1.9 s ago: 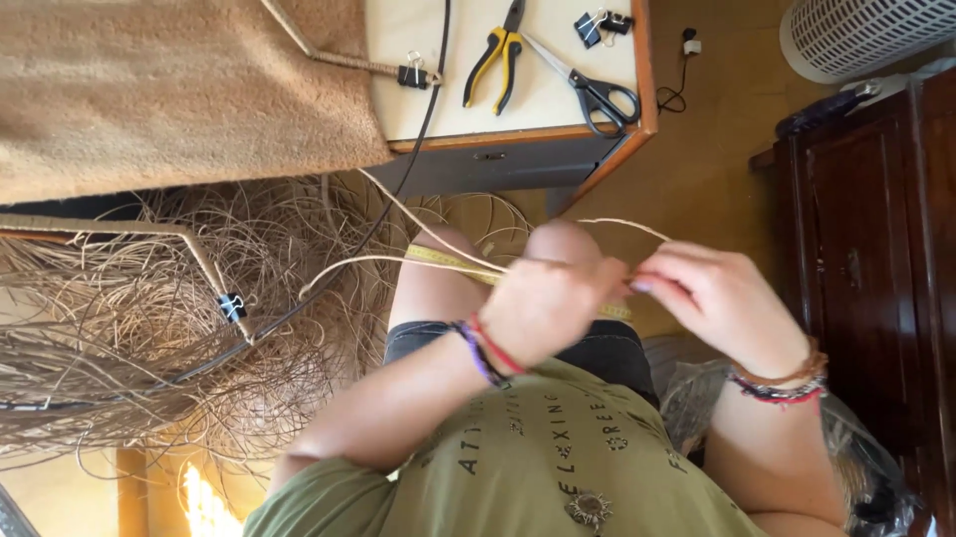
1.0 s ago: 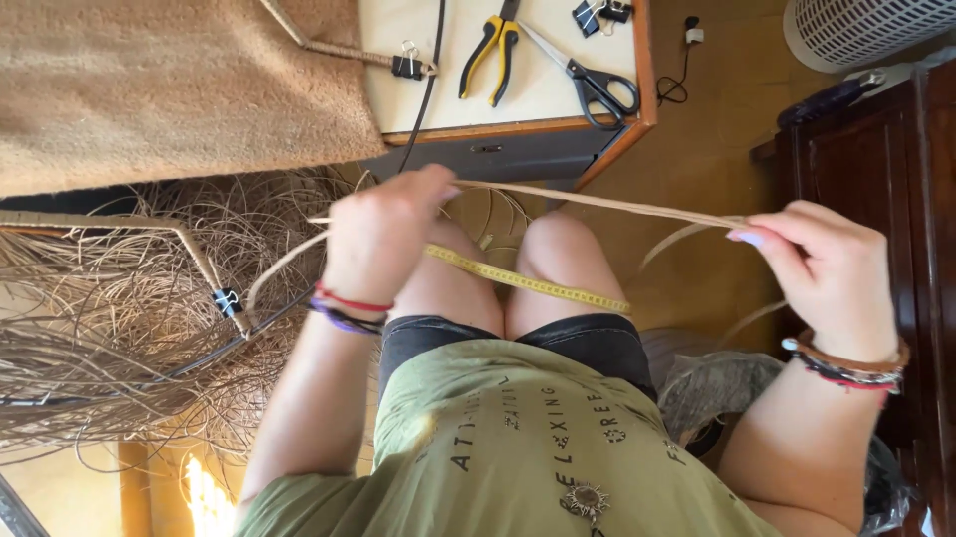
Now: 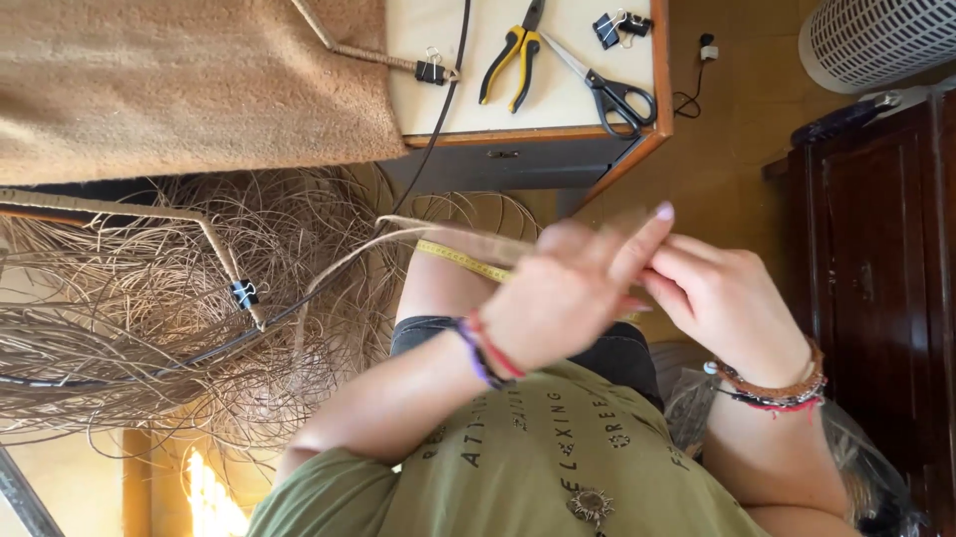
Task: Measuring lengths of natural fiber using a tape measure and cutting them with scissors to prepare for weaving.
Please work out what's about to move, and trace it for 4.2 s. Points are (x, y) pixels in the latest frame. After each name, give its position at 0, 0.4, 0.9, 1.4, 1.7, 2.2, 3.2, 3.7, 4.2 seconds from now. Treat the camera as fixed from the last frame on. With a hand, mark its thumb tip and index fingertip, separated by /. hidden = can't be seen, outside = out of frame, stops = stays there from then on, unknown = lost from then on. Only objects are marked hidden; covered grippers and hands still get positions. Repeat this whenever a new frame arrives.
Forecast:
bunch of tan fiber strands: (597, 264) (599, 232) (621, 261) (562, 206) (581, 192) (592, 279) (571, 265) (580, 173) (585, 216)
left hand: (640, 293)/(662, 208) (485, 217)/(480, 207) (628, 281)/(626, 238) (459, 210)/(443, 222) (420, 195)/(408, 195) (635, 291)/(642, 215) (592, 262)/(585, 264) (445, 187)/(427, 157) (434, 200)/(441, 182)
right hand: (652, 279)/(646, 262) (735, 267)/(730, 259) (652, 267)/(647, 256) (669, 215)/(664, 226) (768, 208)/(759, 206) (642, 286)/(634, 267) (606, 286)/(595, 259) (718, 255)/(712, 245) (746, 262)/(732, 258)

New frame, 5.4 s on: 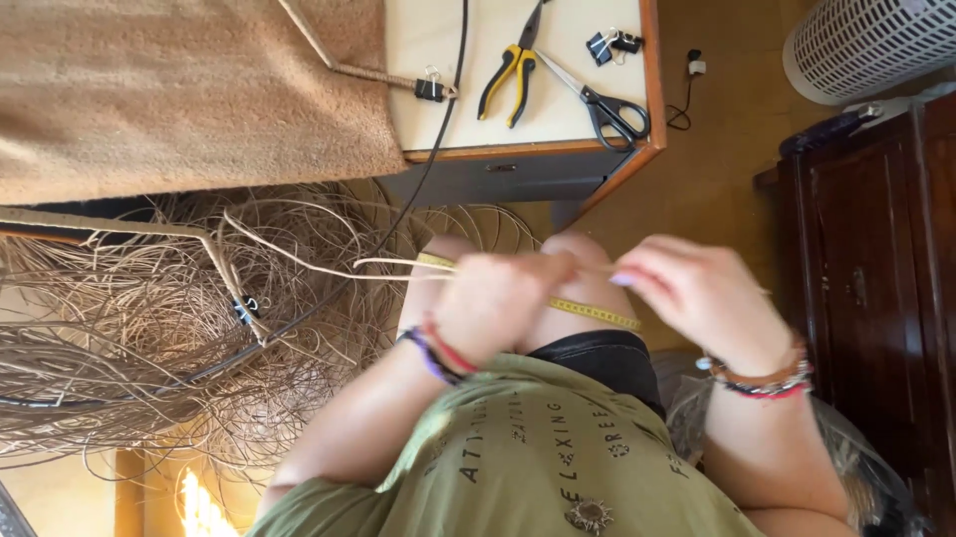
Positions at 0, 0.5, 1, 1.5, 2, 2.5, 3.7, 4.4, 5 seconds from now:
black-handled scissors: (596, 101) (596, 101) (606, 109) (672, 174) (629, 276) (616, 287) (589, 104) stops
bunch of tan fiber strands: (592, 268) (584, 266) (544, 226) (541, 227) (572, 250) (579, 294) (528, 193) (582, 218) (514, 228)
left hand: (559, 277)/(564, 272) (592, 285)/(598, 218) (543, 235)/(535, 240) (530, 236)/(529, 228) (562, 252)/(572, 248) (563, 297)/(565, 330) (527, 212)/(552, 223) (582, 231)/(610, 240) (324, 160)/(341, 156)
right hand: (626, 275)/(623, 275) (609, 260)/(603, 264) (639, 142)/(629, 95) (661, 218)/(661, 179) (636, 351)/(596, 290) (639, 338)/(609, 328) (584, 270)/(576, 266) (576, 269)/(569, 258) (714, 304)/(705, 322)

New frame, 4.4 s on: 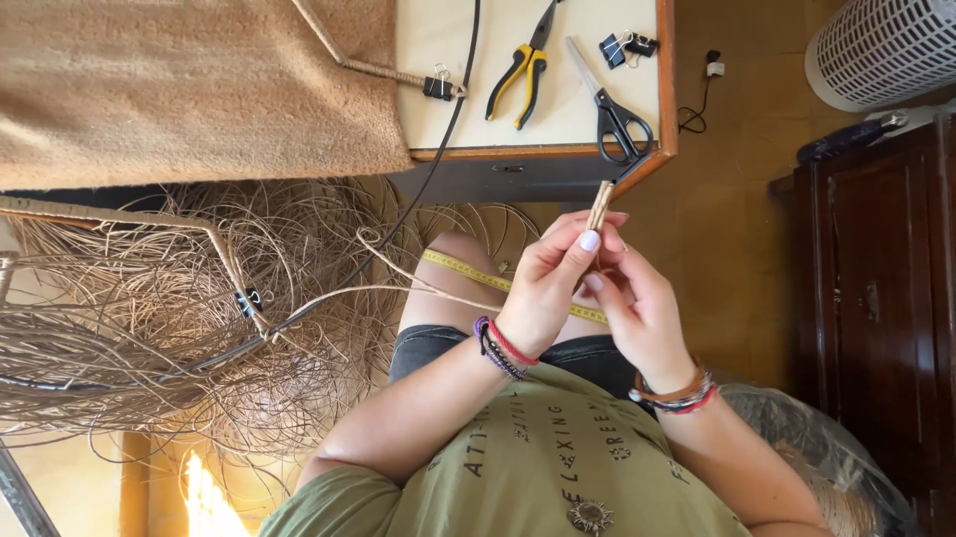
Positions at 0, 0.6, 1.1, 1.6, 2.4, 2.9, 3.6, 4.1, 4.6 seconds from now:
bunch of tan fiber strands: (596, 219) (526, 227) (578, 296) (603, 233) (605, 234) (618, 262) (615, 243) (658, 307) (635, 278)
left hand: (595, 233)/(624, 243) (339, 151)/(357, 147) (646, 333)/(674, 251) (434, 182)/(424, 177) (456, 194)/(453, 200) (484, 217)/(486, 215) (480, 207)/(479, 211) (644, 298)/(643, 298) (591, 259)/(618, 201)
right hand: (587, 271)/(580, 260) (725, 312)/(715, 330) (665, 323)/(650, 315) (803, 312)/(792, 329) (782, 321)/(770, 327) (783, 333)/(773, 344) (781, 326)/(772, 342) (688, 323)/(685, 319) (725, 335)/(719, 338)

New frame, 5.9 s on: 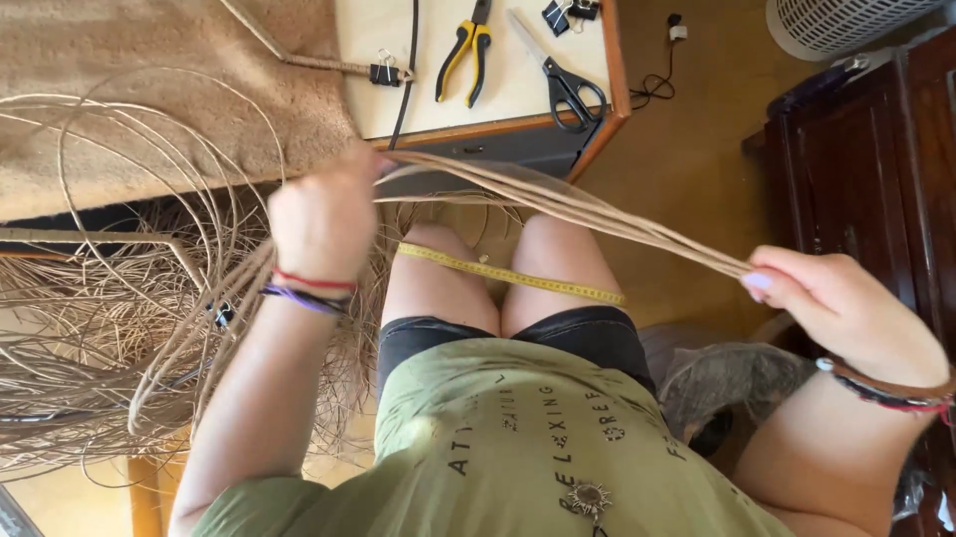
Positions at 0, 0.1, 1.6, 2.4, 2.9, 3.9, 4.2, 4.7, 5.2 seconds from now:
bunch of tan fiber strands: (560, 198) (571, 193) (576, 213) (574, 205) (551, 197) (588, 241) (544, 208) (540, 221) (547, 261)
left hand: (380, 164)/(370, 173) (415, 171)/(398, 165) (504, 191)/(532, 153) (625, 299)/(646, 195) (397, 172)/(388, 172) (515, 247)/(538, 225) (448, 205)/(437, 180) (439, 227)/(443, 219) (579, 269)/(577, 203)
right hand: (755, 281)/(757, 304) (744, 280)/(751, 302) (684, 290)/(683, 300) (657, 286)/(649, 282) (721, 286)/(721, 301) (672, 263)/(680, 279) (668, 259)/(672, 267) (661, 250)/(667, 258) (591, 261)/(578, 257)

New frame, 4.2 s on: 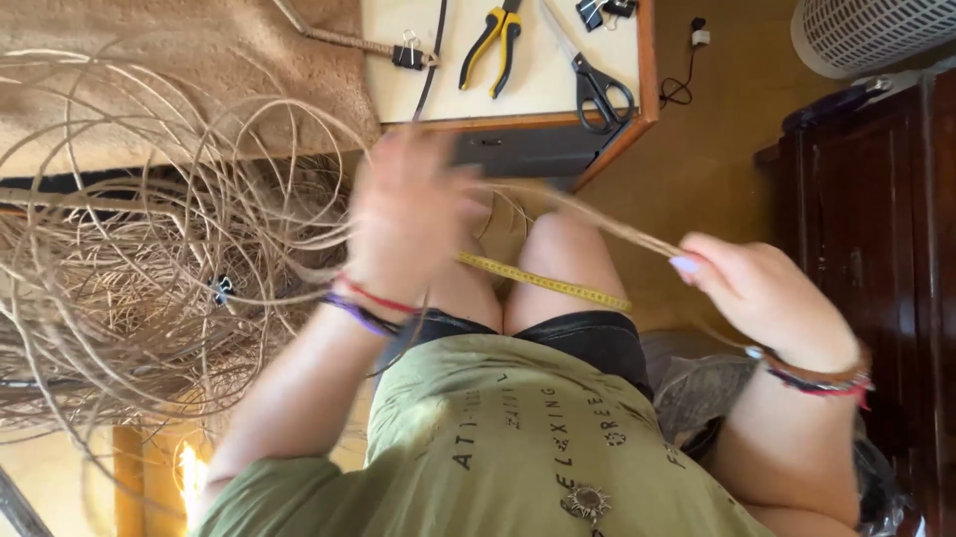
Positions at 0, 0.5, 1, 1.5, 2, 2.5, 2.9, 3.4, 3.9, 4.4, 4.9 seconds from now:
black-handled scissors: (586, 72) (586, 72) (586, 72) (586, 72) (590, 73) (590, 86) (654, 273) (613, 237) (624, 142) (585, 73) (569, 66)
bunch of tan fiber strands: (568, 204) (563, 217) (566, 258) (578, 237) (533, 228) (529, 224) (529, 205) (561, 221) (544, 216) (549, 221) (548, 241)
left hand: (471, 192)/(463, 166) (461, 214)/(466, 206) (598, 268)/(606, 202) (573, 254)/(568, 230) (533, 237)/(521, 239) (522, 234)/(512, 234) (518, 217)/(514, 213) (549, 227)/(547, 228) (535, 223)/(535, 222) (540, 227)/(533, 224) (521, 243)/(523, 231)
right hand: (687, 267)/(690, 275) (681, 257)/(685, 265) (609, 262)/(595, 257) (615, 242)/(628, 247) (613, 135)/(620, 80) (610, 130)/(629, 106) (680, 320)/(637, 288) (600, 270)/(589, 256) (622, 198)/(641, 157) (620, 95)/(612, 67) (586, 254)/(594, 238)

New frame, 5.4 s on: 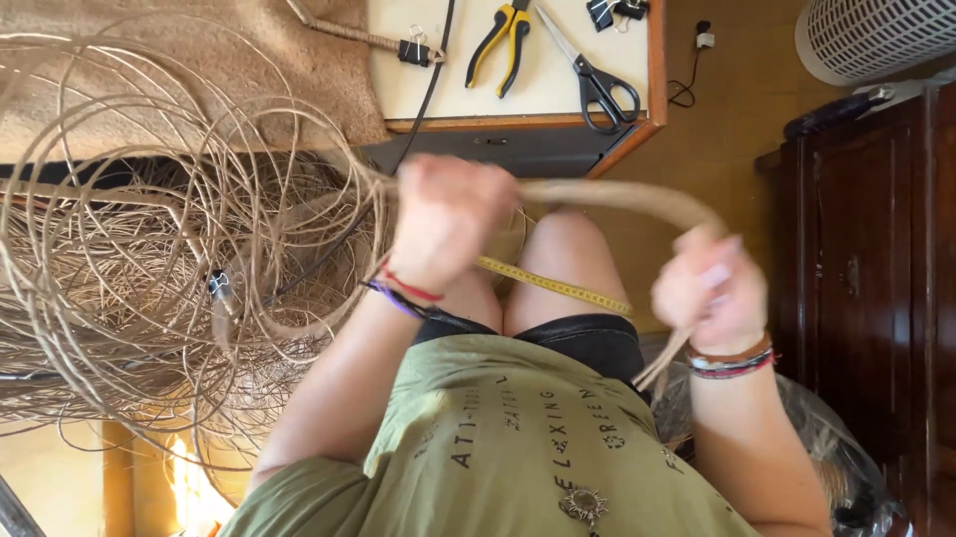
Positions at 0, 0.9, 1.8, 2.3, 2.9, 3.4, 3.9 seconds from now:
bunch of tan fiber strands: (575, 192) (664, 186) (637, 242) (728, 187) (711, 215) (612, 263) (834, 191)
left hand: (507, 177)/(501, 189) (511, 258)/(513, 253) (520, 254)/(525, 259) (547, 272)/(547, 271) (568, 264)/(572, 244) (530, 230)/(525, 219) (557, 314)/(562, 306)
right hand: (732, 239)/(724, 272) (729, 250)/(725, 274) (611, 304)/(617, 264) (648, 230)/(640, 198) (783, 274)/(774, 167) (614, 320)/(636, 331) (714, 199)/(711, 165)

